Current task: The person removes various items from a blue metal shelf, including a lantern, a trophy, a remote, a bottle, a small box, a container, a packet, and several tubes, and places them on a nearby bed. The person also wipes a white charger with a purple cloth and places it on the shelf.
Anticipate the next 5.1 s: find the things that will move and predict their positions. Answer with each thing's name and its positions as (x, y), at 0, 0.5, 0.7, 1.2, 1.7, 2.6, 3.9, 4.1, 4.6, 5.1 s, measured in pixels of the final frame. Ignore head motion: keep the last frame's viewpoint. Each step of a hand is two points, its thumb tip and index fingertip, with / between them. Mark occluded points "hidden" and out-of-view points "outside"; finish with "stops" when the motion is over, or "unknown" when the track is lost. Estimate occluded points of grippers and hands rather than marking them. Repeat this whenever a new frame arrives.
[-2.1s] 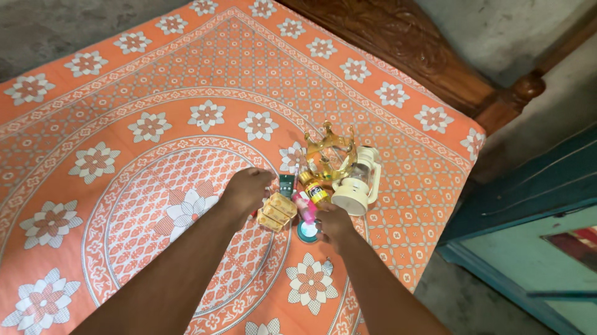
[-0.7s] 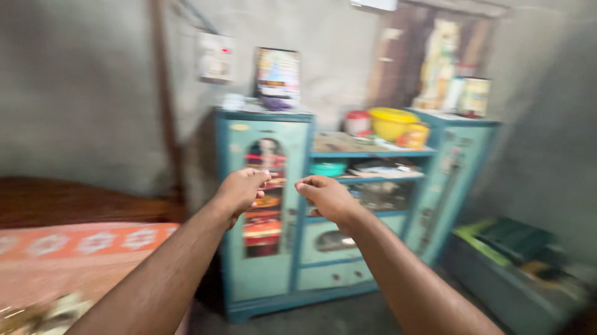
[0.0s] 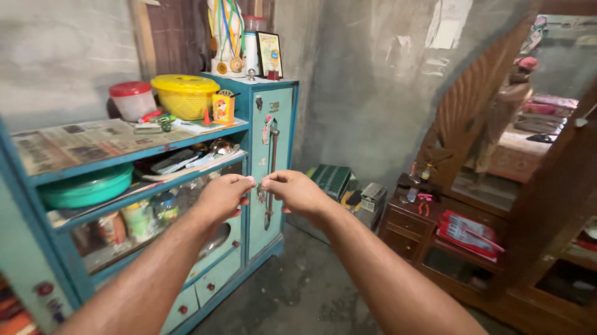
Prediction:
clear bottle with white label and dark green cap: (150, 128) (150, 128) (150, 128) (150, 128) (171, 129) (176, 120) outside outside hidden hidden
left hand: (252, 180)/(254, 189) (190, 136)/(193, 144) (170, 125)/(173, 133) (148, 115)/(151, 121) (154, 121)/(157, 128) (152, 107)/(157, 107) outside unknown
right hand: (264, 182)/(264, 188) (206, 133)/(207, 140) (197, 128)/(197, 133) (188, 116)/(186, 119) (189, 121)/(192, 122) (192, 118)/(195, 113) outside unknown

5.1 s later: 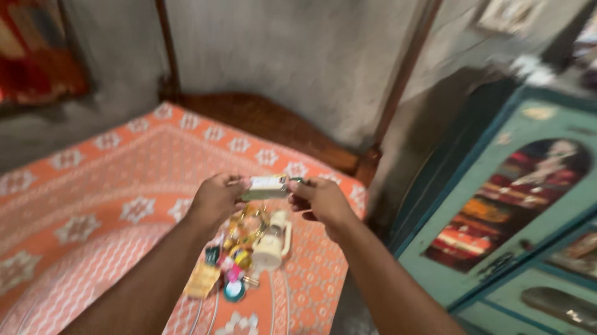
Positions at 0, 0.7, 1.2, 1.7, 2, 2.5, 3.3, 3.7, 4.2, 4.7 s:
clear bottle with white label and dark green cap: (269, 187) (251, 272) stops
left hand: (246, 182)/(248, 182) (220, 243)/(222, 248) (227, 213)/(229, 217) (349, 168)/(343, 177) outside/(577, 187) outside outside outside outside outside
right hand: (291, 183)/(292, 194) (258, 253)/(259, 248) (251, 208)/(250, 212) (386, 170)/(375, 172) outside outside outside outside outside outside

